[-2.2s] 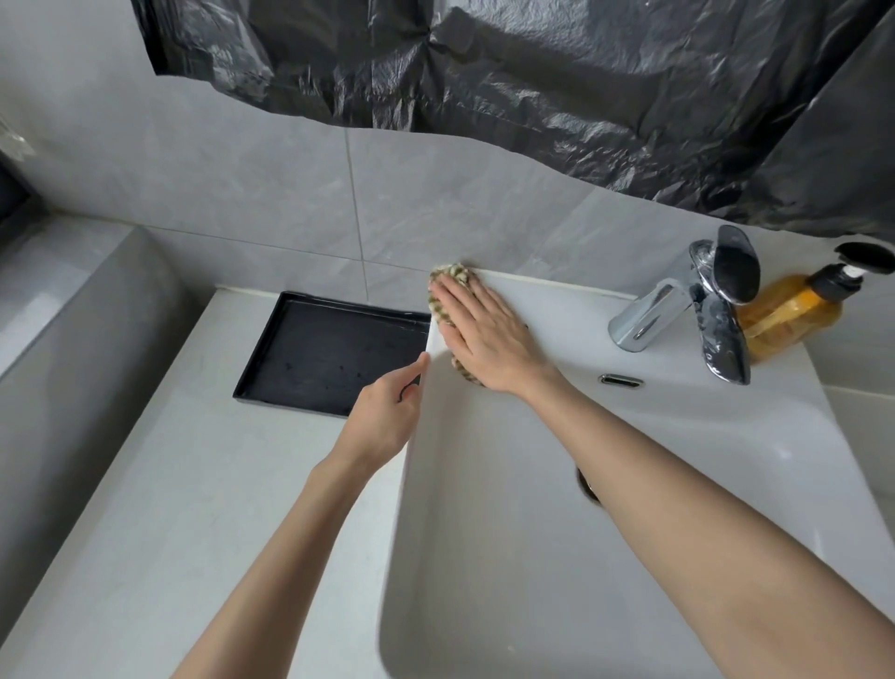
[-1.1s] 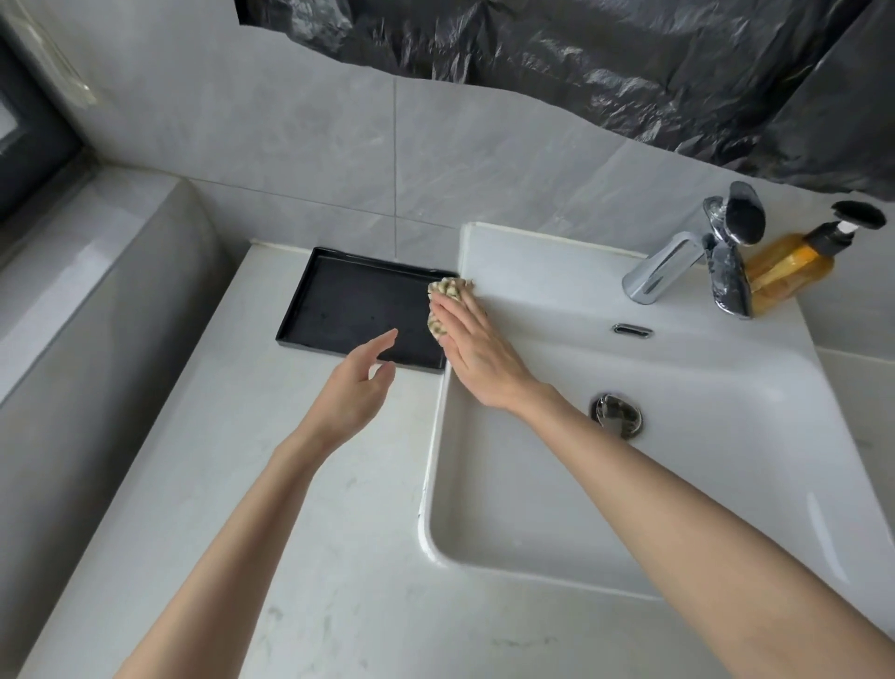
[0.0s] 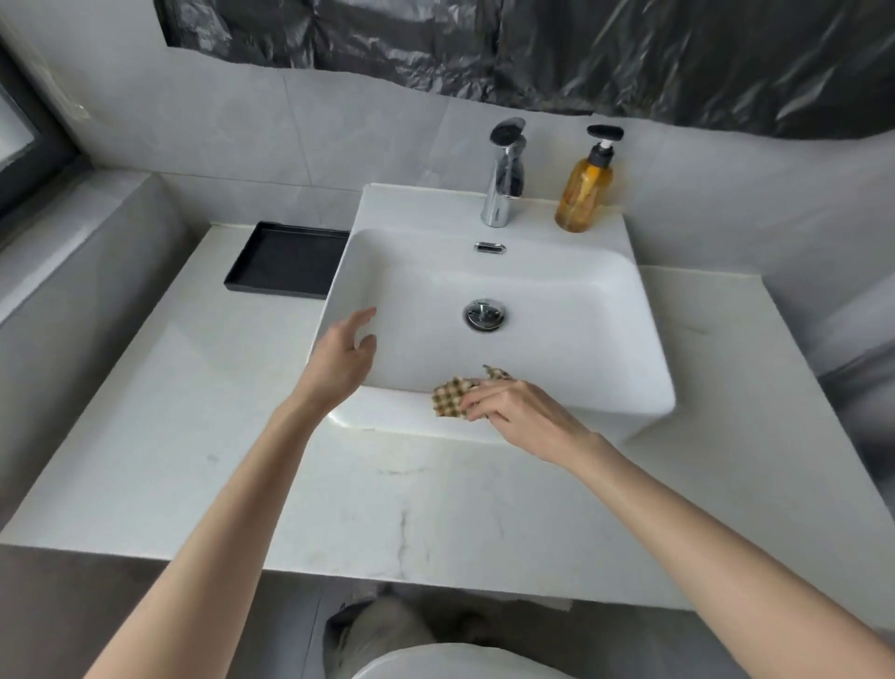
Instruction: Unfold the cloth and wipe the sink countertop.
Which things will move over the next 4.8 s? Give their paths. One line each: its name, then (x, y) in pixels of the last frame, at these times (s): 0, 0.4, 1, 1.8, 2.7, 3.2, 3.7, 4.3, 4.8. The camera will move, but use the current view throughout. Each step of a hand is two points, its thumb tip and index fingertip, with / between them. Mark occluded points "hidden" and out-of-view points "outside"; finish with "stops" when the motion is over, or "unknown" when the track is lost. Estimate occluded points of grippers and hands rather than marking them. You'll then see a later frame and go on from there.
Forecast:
beige checkered cloth: (459, 393) (640, 376) (636, 350) (614, 275) (537, 239) (554, 269) (517, 228) (501, 219) (507, 217)
left hand: (367, 337)/(374, 308) (507, 362)/(512, 337) (507, 337)/(515, 316) (497, 271)/(492, 234) (474, 269)/(479, 230) (473, 259)/(478, 222) (430, 242)/(430, 198) (388, 254)/(394, 215) (393, 244)/(401, 208)
right hand: (494, 407)/(473, 417) (668, 411)/(641, 399) (648, 336)/(664, 308) (618, 272)/(632, 232) (512, 225)/(516, 201) (556, 232)/(540, 216) (516, 164)/(514, 165) (506, 212)/(505, 174) (539, 217)/(506, 192)

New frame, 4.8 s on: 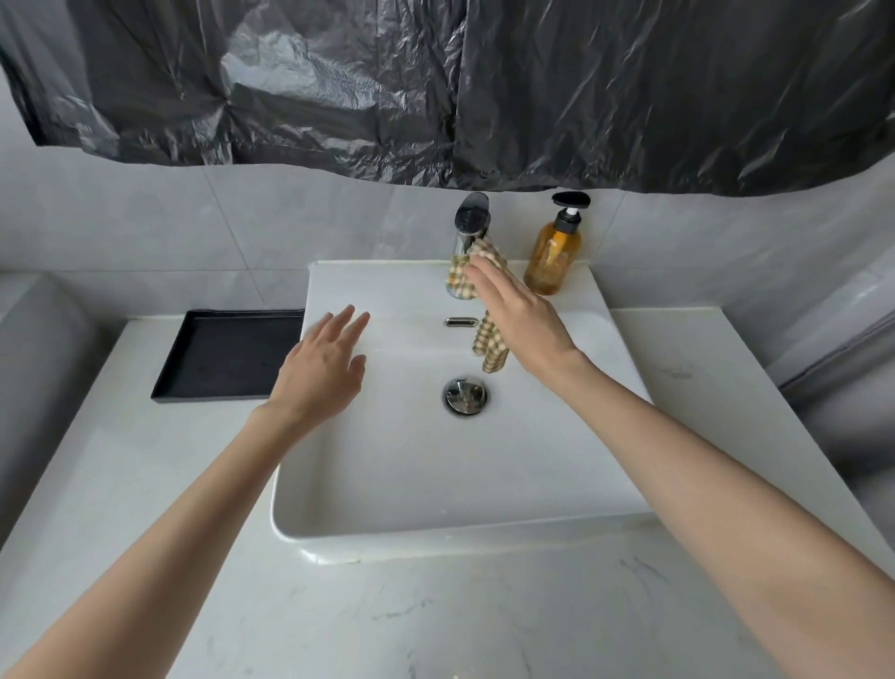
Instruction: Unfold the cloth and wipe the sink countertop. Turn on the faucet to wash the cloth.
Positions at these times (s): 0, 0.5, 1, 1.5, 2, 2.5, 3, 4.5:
beige checkered cloth: (485, 305) (558, 281) (526, 249) (497, 250) (497, 276) (487, 308) (433, 354) (461, 393)
left hand: (359, 351)/(362, 306) (443, 260)/(441, 229) (456, 261)/(455, 225) (454, 264)/(455, 227) (442, 269)/(446, 229) (406, 294)/(407, 248) (377, 316)/(387, 318) (417, 325)/(428, 340)
right hand: (522, 305)/(480, 276) (573, 233)/(565, 203) (532, 189)/(520, 168) (492, 197)/(478, 188) (480, 211)/(465, 194) (487, 270)/(466, 255) (453, 291)/(423, 288) (537, 348)/(520, 330)

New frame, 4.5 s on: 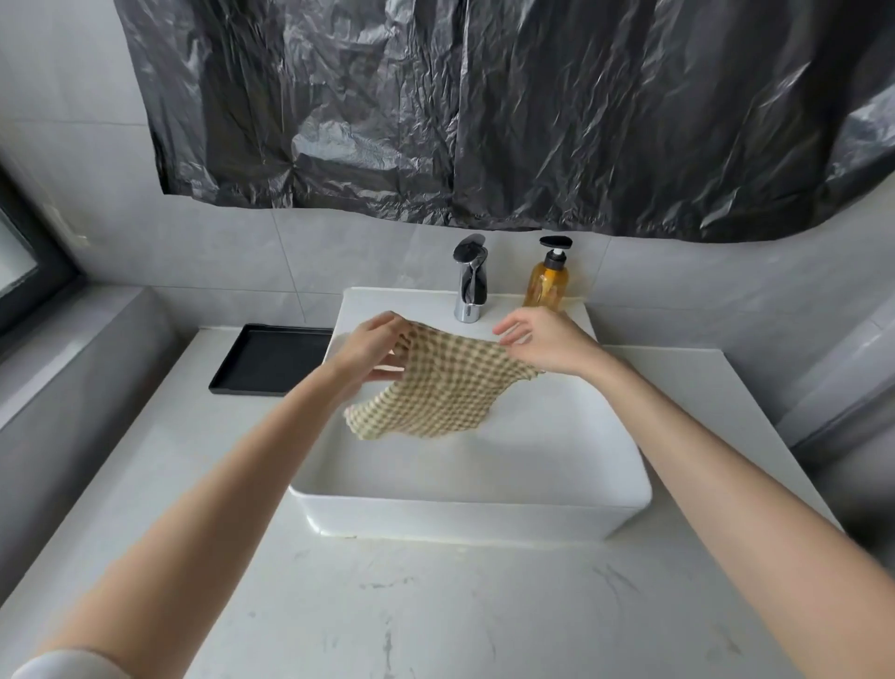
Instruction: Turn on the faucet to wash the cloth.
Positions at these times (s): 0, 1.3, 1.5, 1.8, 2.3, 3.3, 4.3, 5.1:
beige checkered cloth: (441, 381) (446, 375) (447, 376) (456, 366) (479, 367) (465, 378) (468, 372) (445, 352)
left hand: (409, 324)/(416, 335) (458, 318)/(464, 319) (454, 318)/(464, 323) (444, 308)/(455, 313) (465, 321)/(470, 326) (466, 333)/(467, 334) (458, 315)/(462, 321) (398, 300)/(403, 313)
right hand: (505, 349)/(494, 337) (465, 270)/(464, 241) (497, 324)/(486, 316) (476, 340)/(476, 353) (483, 320)/(478, 330) (478, 315)/(470, 329) (472, 321)/(469, 332) (501, 319)/(497, 325)

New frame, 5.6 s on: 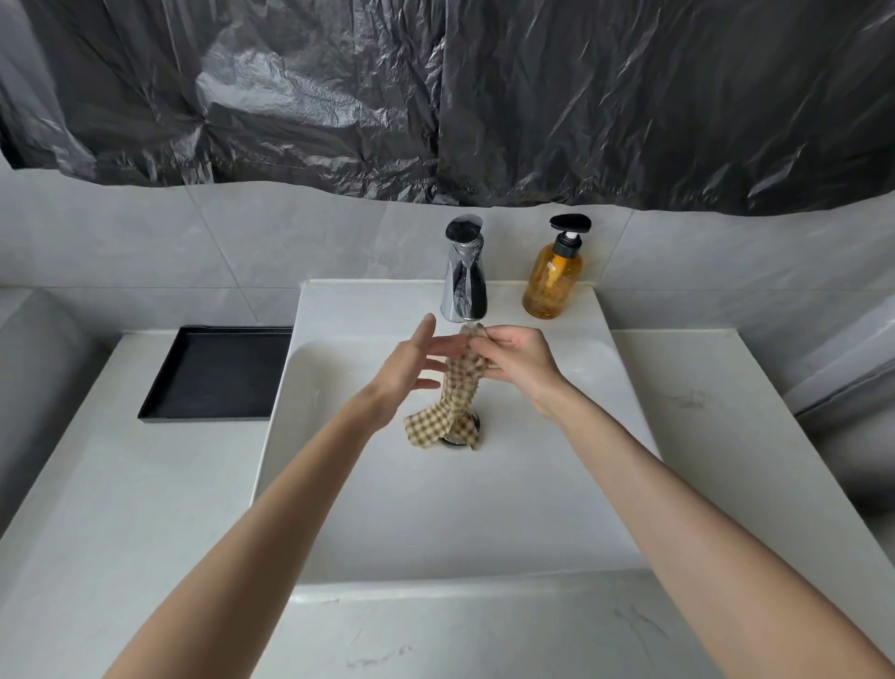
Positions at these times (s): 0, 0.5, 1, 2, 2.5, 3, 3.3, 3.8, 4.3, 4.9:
beige checkered cloth: (454, 396) (458, 374) (476, 358) (459, 366) (488, 373) (464, 370) (453, 384) (463, 381) (454, 387) (459, 380)
left hand: (432, 319)/(468, 338) (455, 373)/(455, 361) (460, 363)/(467, 338) (445, 344)/(449, 340) (462, 351)/(467, 348) (449, 342)/(448, 352) (445, 320)/(456, 339) (447, 325)/(461, 351) (437, 319)/(459, 347) (445, 347)/(466, 360)
right hand: (472, 342)/(465, 338) (513, 339)/(502, 308) (499, 324)/(494, 318) (455, 324)/(449, 344) (456, 338)/(447, 355) (499, 330)/(484, 336) (470, 326)/(471, 343) (473, 313)/(467, 326) (457, 328)/(455, 342) (484, 318)/(479, 339)

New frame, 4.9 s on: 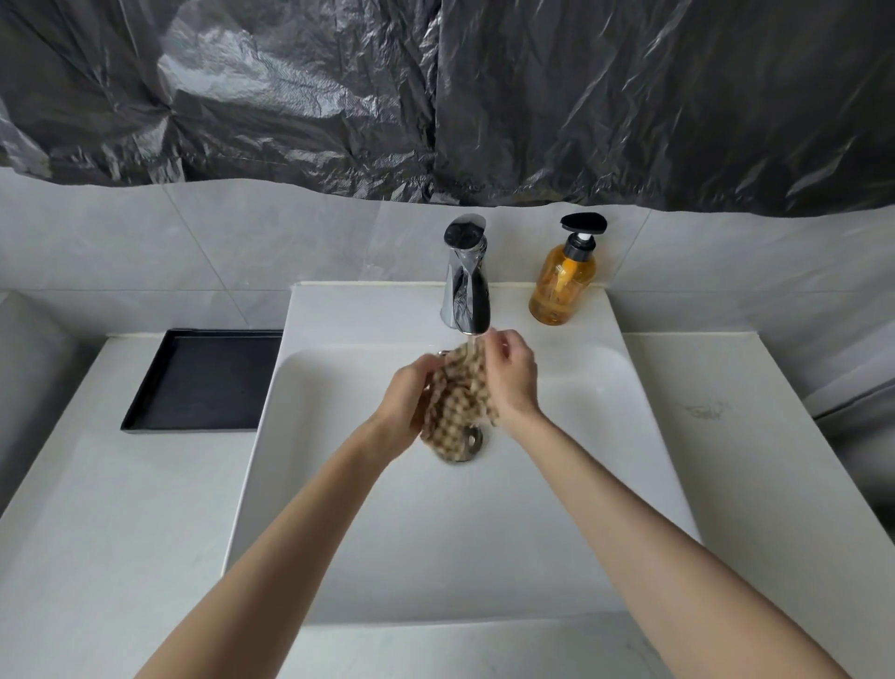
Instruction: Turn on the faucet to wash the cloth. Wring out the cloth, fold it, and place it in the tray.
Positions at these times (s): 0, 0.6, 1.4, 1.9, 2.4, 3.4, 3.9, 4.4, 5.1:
beige checkered cloth: (459, 396) (462, 399) (454, 396) (458, 392) (447, 390) (453, 395) (467, 400) (446, 392) (383, 399)
left hand: (444, 360)/(467, 375) (457, 357)/(460, 365) (453, 353)/(462, 364) (450, 358)/(452, 369) (448, 350)/(449, 360) (445, 334)/(463, 361) (456, 336)/(483, 355) (424, 327)/(456, 359) (372, 324)/(398, 366)
right hand: (487, 329)/(482, 351) (476, 331)/(472, 345) (471, 334)/(469, 346) (483, 339)/(474, 349) (474, 333)/(474, 340) (464, 351)/(468, 364) (483, 327)/(484, 337) (451, 357)/(454, 368) (471, 288)/(451, 228)

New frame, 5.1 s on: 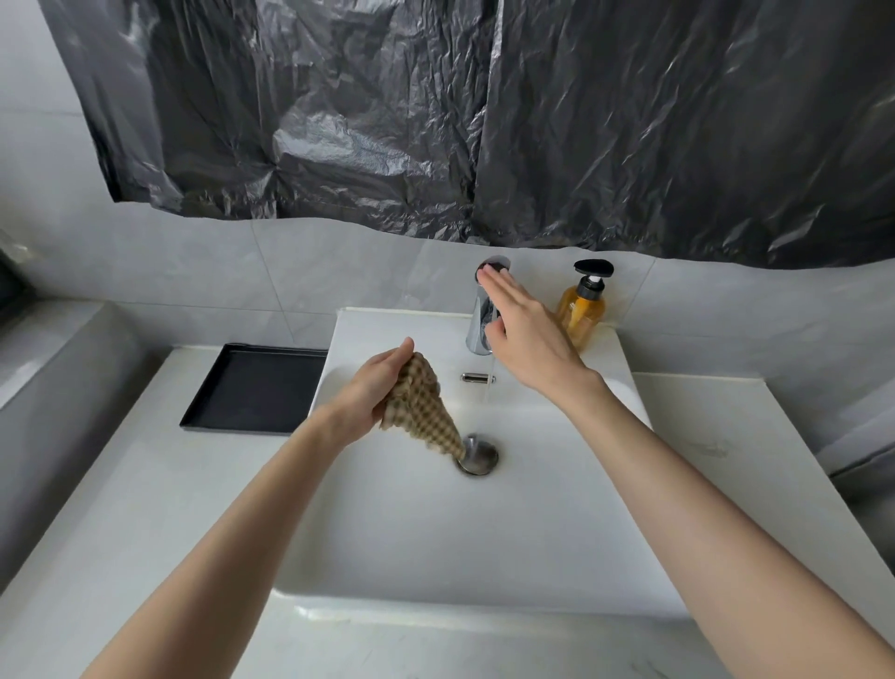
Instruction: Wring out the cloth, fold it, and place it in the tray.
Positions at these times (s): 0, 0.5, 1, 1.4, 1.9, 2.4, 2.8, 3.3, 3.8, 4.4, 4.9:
beige checkered cloth: (418, 402) (402, 404) (418, 437) (446, 427) (482, 458) (474, 436) (446, 436) (441, 447) (436, 428) (447, 431) (414, 440)
left hand: (413, 339)/(432, 375) (404, 337)/(429, 371) (428, 429)/(436, 426) (424, 388)/(417, 381) (437, 408)/(469, 399) (475, 461)/(478, 428) (428, 422)/(445, 393) (435, 403)/(444, 381) (429, 405)/(419, 425) (414, 408)/(426, 412) (413, 434)/(399, 447)
right hand: (498, 313)/(484, 264) (430, 403)/(432, 370) (456, 379)/(457, 376) (478, 357)/(475, 354) (491, 415)/(488, 395) (527, 390)/(519, 371) (500, 471)/(508, 458) (417, 445)/(432, 424) (430, 454)/(444, 428) (425, 430)/(437, 436) (424, 465)/(433, 425)

